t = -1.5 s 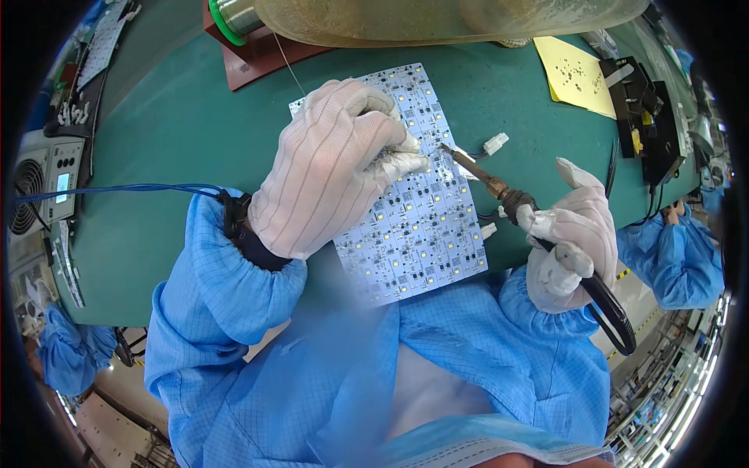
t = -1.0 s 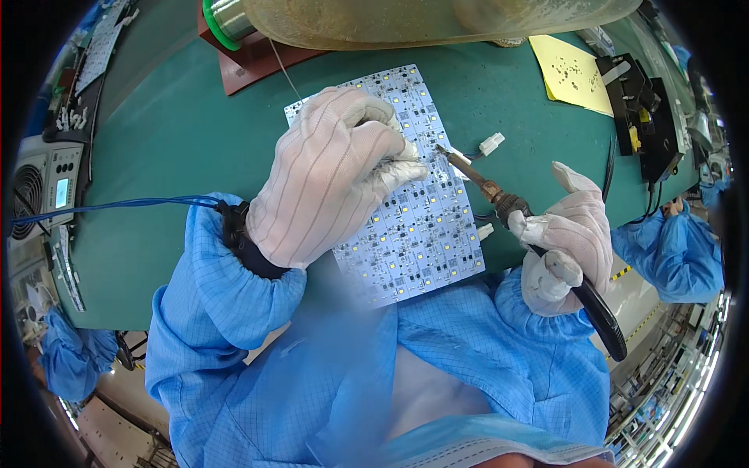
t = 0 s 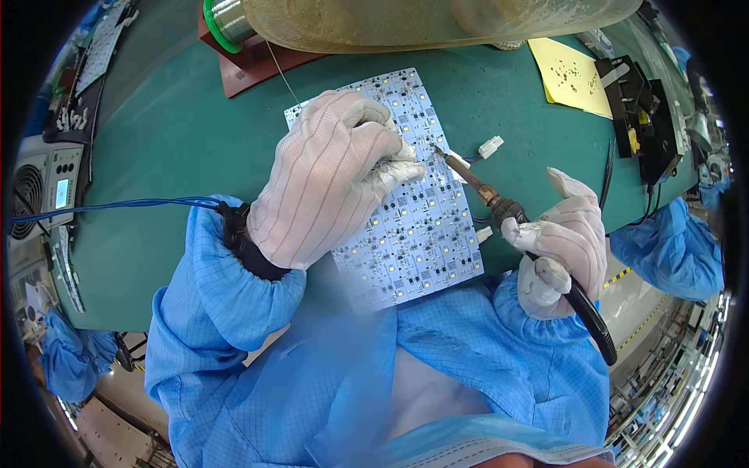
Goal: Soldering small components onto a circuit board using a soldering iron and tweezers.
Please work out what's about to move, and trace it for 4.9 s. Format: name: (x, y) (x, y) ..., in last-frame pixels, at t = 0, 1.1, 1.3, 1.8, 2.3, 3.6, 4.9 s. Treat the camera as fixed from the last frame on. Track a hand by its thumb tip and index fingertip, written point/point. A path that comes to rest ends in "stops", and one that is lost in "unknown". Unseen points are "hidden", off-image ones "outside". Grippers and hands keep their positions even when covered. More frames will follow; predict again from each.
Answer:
soldering iron with black handle: (510, 215) (511, 215) (518, 215) (527, 208) (524, 198) (592, 88) (534, 176)
thin silver solder wire: (288, 85) (286, 85) (286, 86) (280, 87) (286, 87) (224, 94) (237, 98)
left hand: (404, 180)/(396, 154) (405, 178)/(397, 154) (404, 177)/(399, 154) (401, 173)/(393, 147) (403, 174)/(398, 148) (339, 174)/(319, 155) (355, 170)/(333, 150)
right hand: (522, 284)/(510, 227) (531, 286)/(523, 227) (540, 286)/(527, 227) (594, 273)/(537, 209) (604, 265)/(531, 194) (579, 86)/(580, 65) (607, 175)/(551, 157)

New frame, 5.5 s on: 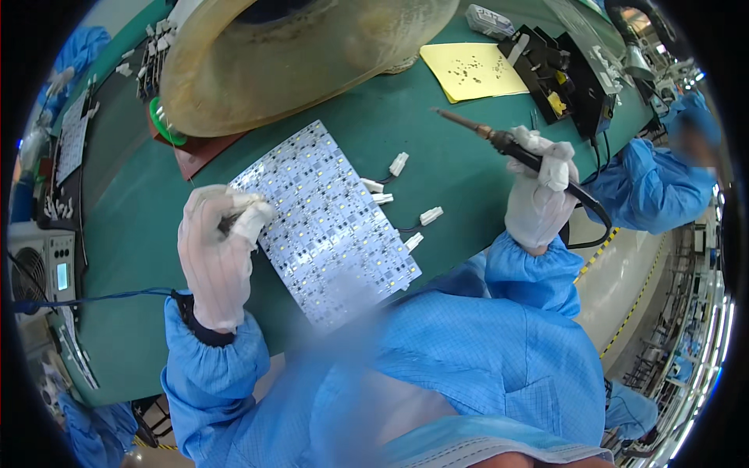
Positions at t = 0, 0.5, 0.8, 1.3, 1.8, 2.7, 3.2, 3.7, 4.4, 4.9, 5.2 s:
soldering iron with black handle: (509, 145) (535, 117) (528, 115) (536, 117) (527, 112) (530, 113) (525, 110) (532, 111) (457, 197) (381, 236) (375, 237)
left hand: (258, 212)/(245, 210) (255, 217)/(244, 215) (264, 228)/(248, 221) (260, 224)/(247, 220) (260, 227)/(247, 219) (256, 224)/(241, 217) (254, 222)/(243, 216) (249, 220)/(239, 214) (267, 220)/(248, 212) (281, 220)/(265, 212) (283, 219)/(267, 211)
right hand: (562, 153)/(527, 136) (581, 124)/(550, 112) (569, 118)/(544, 111) (568, 112)/(547, 112) (560, 112)/(539, 111) (559, 109)/(543, 108) (549, 106)/(539, 111) (565, 112)/(546, 108) (537, 226)/(485, 196) (422, 267)/(405, 235) (417, 279)/(401, 237)

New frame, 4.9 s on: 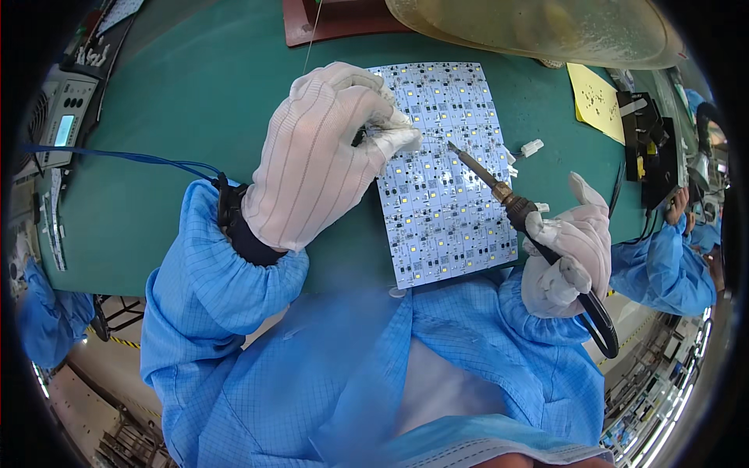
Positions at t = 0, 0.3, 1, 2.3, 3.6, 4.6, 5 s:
soldering iron with black handle: (522, 213) (517, 211) (514, 209) (514, 211) (516, 207) (530, 209) (538, 210)
left hand: (400, 142)/(389, 124) (404, 142)/(391, 124) (408, 147)/(392, 128) (411, 155)/(399, 136) (411, 150)/(396, 131) (412, 152)/(398, 131) (407, 152)/(392, 129)
right hand: (565, 263)/(535, 222) (558, 272)/(531, 222) (556, 300)/(523, 220) (555, 277)/(526, 219) (561, 271)/(520, 215) (577, 278)/(540, 216) (586, 265)/(550, 215)

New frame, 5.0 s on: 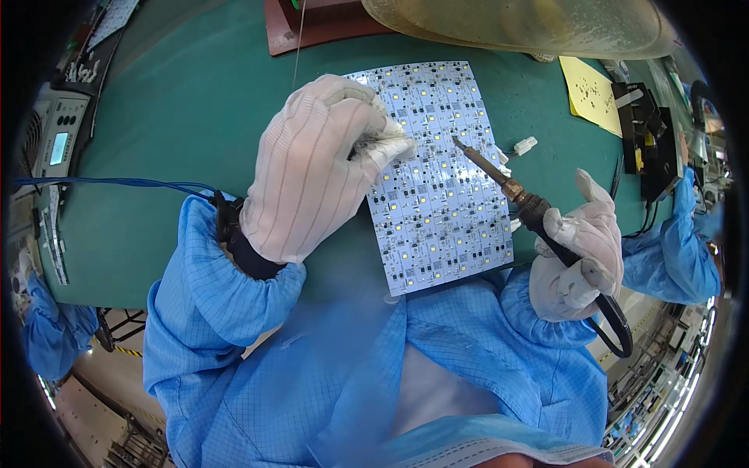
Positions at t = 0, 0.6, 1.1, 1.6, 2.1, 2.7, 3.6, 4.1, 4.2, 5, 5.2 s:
soldering iron with black handle: (534, 212) (552, 203) (544, 197) (598, 187) (647, 172) (622, 157) (626, 163) (618, 156) stops
thin silver solder wire: (296, 68) (298, 40) (301, 43) (284, 38) (277, 38) stops
left hand: (398, 156)/(381, 133) (377, 134)/(361, 117) (383, 141)/(368, 121) (346, 113)/(336, 106) (322, 107)/(303, 99) (315, 112)/(296, 107) (317, 116)/(297, 109) (322, 118)/(302, 111) (321, 119)/(301, 111) (322, 118)/(304, 110) (324, 121)/(307, 111)
right hand: (585, 268)/(547, 217) (613, 261)/(568, 212) (617, 243)/(563, 194) (647, 226)/(613, 188) (676, 203)/(655, 179) (653, 173)/(630, 157) (662, 185)/(633, 162) (644, 171)/(632, 158) (646, 173)/(633, 157) (653, 168)/(626, 155) (655, 166)/(626, 152)

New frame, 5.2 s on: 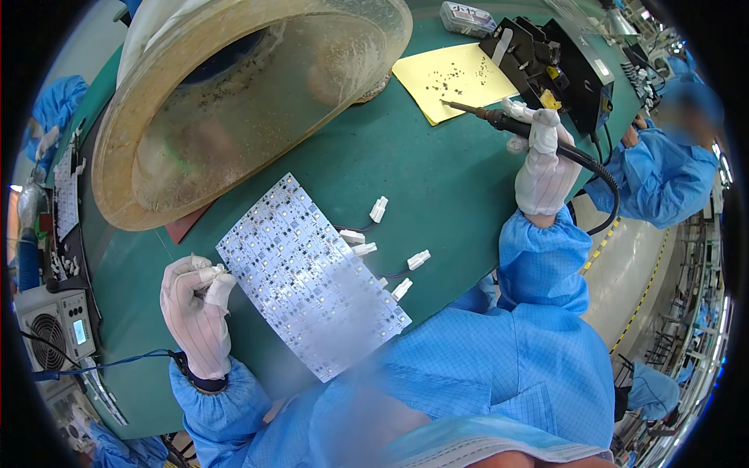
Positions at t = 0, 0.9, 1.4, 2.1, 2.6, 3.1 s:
soldering iron with black handle: (504, 122) (508, 121) (511, 121) (485, 202) (377, 290) (346, 301)
thin silver solder wire: (161, 242) (166, 239) hidden hidden (176, 242) (177, 242)
left hand: (225, 279)/(212, 277) (224, 278)/(212, 276) (211, 274)/(201, 272) (233, 263)/(225, 258) (252, 274)/(235, 269) (258, 278)/(240, 277)
right hand: (549, 111)/(519, 111) (541, 116)/(526, 105) (552, 117)/(523, 108) (573, 240)/(519, 186) (451, 341)/(406, 275) (405, 356)/(371, 280)

